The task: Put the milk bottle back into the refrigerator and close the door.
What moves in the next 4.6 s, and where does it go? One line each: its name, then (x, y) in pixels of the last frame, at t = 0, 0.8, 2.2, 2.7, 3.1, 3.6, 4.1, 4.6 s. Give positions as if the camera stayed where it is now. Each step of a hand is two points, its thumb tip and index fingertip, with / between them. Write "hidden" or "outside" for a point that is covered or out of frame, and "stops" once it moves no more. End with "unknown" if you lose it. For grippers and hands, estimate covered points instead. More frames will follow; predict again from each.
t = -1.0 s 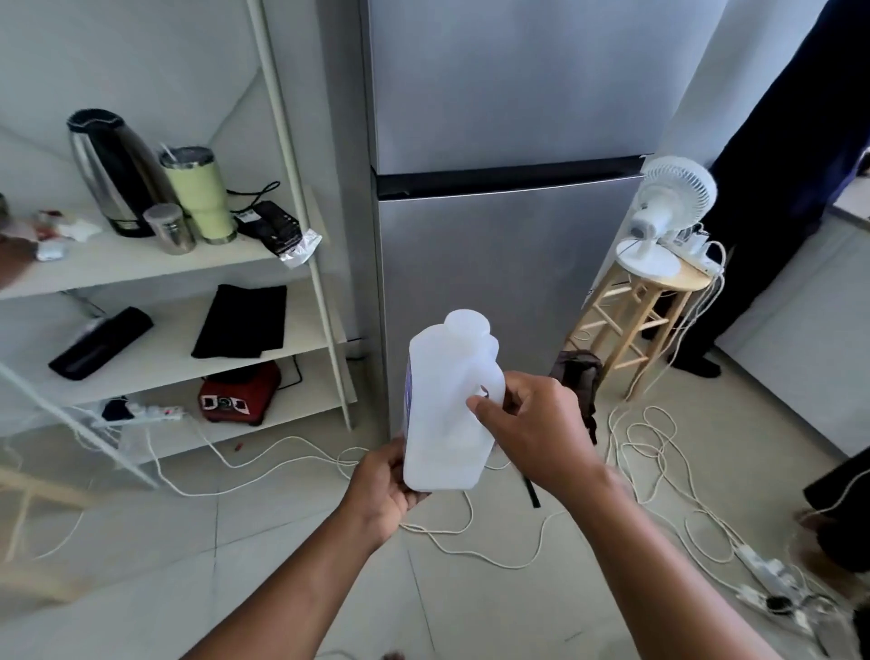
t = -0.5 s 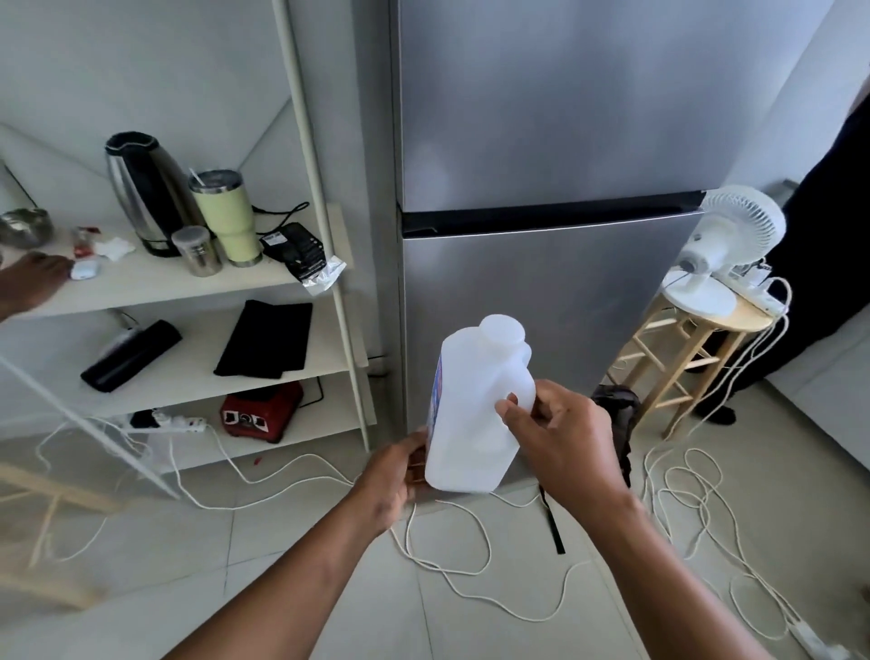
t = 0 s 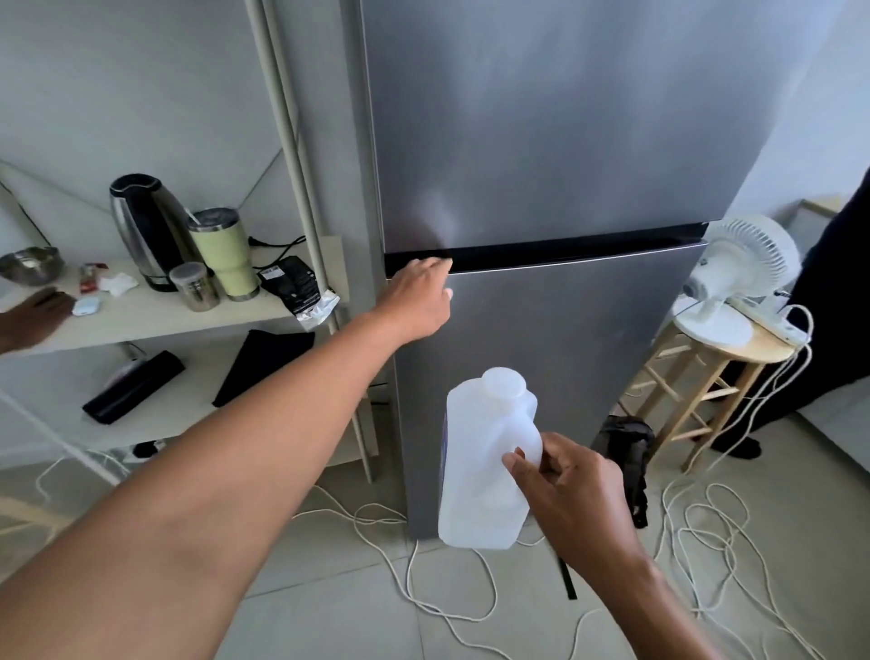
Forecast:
translucent white plastic milk bottle: (485, 460) (557, 507) outside outside (664, 652) (623, 586) (643, 606) (639, 618)
gray lower refrigerator door: (544, 367) (525, 388) (788, 478) (805, 498) stops
left hand: (446, 291)/(447, 262) (453, 350)/(484, 314) outside (838, 649)/(869, 640) (593, 639)/(591, 650) (586, 578)/(596, 583) (617, 583)/(617, 590) (602, 607)/(606, 599)
right hand: (513, 453)/(530, 477) (590, 504)/(608, 535) outside outside outside (615, 619)/(622, 625) (630, 627)/(641, 651) (639, 644)/(640, 649)

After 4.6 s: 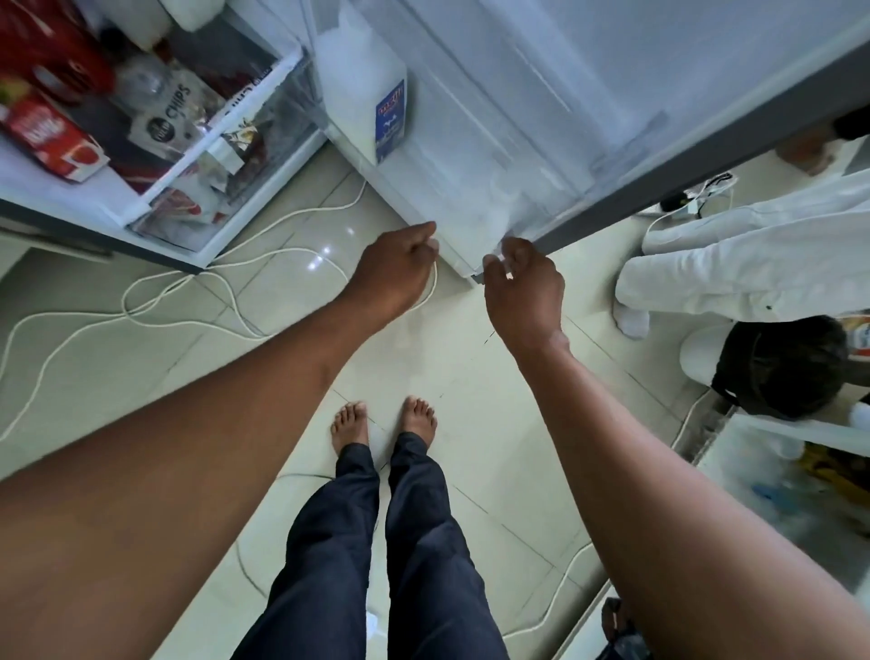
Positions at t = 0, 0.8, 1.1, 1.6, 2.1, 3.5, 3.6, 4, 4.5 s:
gray lower refrigerator door: (585, 95) (585, 95) (585, 95) outside outside outside outside outside outside

